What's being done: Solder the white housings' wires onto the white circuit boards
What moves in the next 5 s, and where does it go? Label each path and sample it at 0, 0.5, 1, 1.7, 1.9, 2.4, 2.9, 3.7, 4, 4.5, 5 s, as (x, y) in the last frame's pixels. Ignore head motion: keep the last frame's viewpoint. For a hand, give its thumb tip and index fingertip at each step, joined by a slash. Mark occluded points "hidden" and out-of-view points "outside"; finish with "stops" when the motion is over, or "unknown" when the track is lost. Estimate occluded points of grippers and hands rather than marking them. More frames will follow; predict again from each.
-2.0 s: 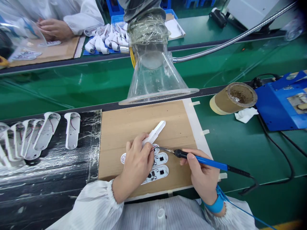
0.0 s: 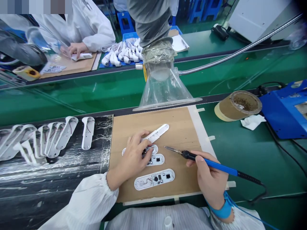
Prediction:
blue soldering iron: (207, 162) (206, 163) (200, 165) (195, 164) (195, 164) (198, 164) (195, 162) (196, 162) stops
left hand: (149, 147)/(151, 147) (148, 148)/(151, 149) (149, 149)/(151, 151) (149, 150)/(151, 151) (149, 150)/(151, 152) (149, 150)/(151, 152) (149, 150)/(150, 153) stops
right hand: (196, 155)/(191, 154) (195, 155)/(189, 154) (188, 158)/(184, 156) (184, 159)/(180, 156) (184, 159)/(180, 157) (187, 157)/(183, 155) (184, 156)/(180, 154) (185, 155)/(181, 155) stops

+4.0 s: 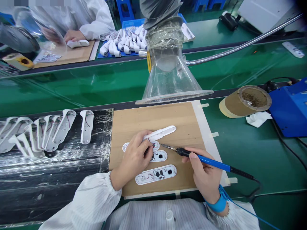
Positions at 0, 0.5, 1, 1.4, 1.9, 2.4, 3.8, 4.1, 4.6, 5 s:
blue soldering iron: (201, 158) (202, 159) (202, 159) (200, 160) (200, 161) (206, 162) (218, 162) stops
white housing with wires: (158, 134) (159, 134) (160, 134) (160, 135) (162, 136) (163, 136) (61, 77) stops
white oval circuit board: (156, 146) (157, 146) (158, 146) (158, 146) (158, 146) (159, 146) (77, 87) stops
white housing with wires: (86, 127) (86, 127) (86, 127) (86, 127) (86, 127) (86, 127) (107, 123) (139, 129) (145, 126) (147, 125)
left hand: (150, 145)/(152, 149) (152, 146)/(154, 149) (153, 147)/(154, 150) (152, 146)/(153, 148) (152, 148)/(153, 148) (152, 148)/(152, 148) (99, 109)/(102, 111) (127, 130)/(131, 132) (133, 130)/(141, 131) (136, 130)/(141, 133)
right hand: (190, 151)/(185, 150) (190, 152)/(185, 150) (190, 153)/(186, 151) (188, 155)/(184, 152) (187, 155)/(184, 153) (194, 155)/(189, 152) (205, 153)/(198, 149) stops

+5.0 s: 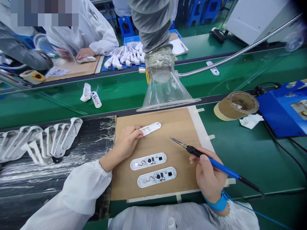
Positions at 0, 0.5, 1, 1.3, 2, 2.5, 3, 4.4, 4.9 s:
blue soldering iron: (213, 162) (212, 163) (218, 166) (217, 169) (217, 170) (213, 172) (211, 171) (208, 169) (206, 167)
white housing with wires: (148, 130) (149, 129) (161, 135) (166, 139) (165, 140) (166, 147) (164, 146) (163, 144) (163, 143)
left hand: (138, 135)/(142, 138) (139, 136)/(143, 140) (146, 145)/(155, 148) (152, 150)/(158, 155) (151, 150)/(159, 153) (154, 156)/(158, 161) (155, 155)/(158, 159) stops
right hand: (200, 154)/(195, 150) (202, 155)/(196, 151) (207, 158)/(200, 153) (206, 163)/(200, 157) (206, 162)/(199, 158) (201, 166)/(195, 162) (198, 165)/(193, 162) (196, 162)/(191, 160) (194, 161)/(189, 159)

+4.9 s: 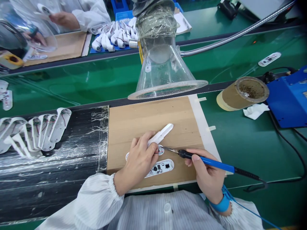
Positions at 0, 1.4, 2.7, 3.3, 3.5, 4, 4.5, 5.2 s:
blue soldering iron: (205, 160) (211, 160) stops
right hand: (192, 153)/(187, 152) (199, 153)/(192, 151) (195, 154)/(190, 153) (194, 154)/(189, 153) (193, 154)/(188, 153) (194, 155)/(189, 153) (196, 154)/(190, 153) (197, 154)/(191, 152)

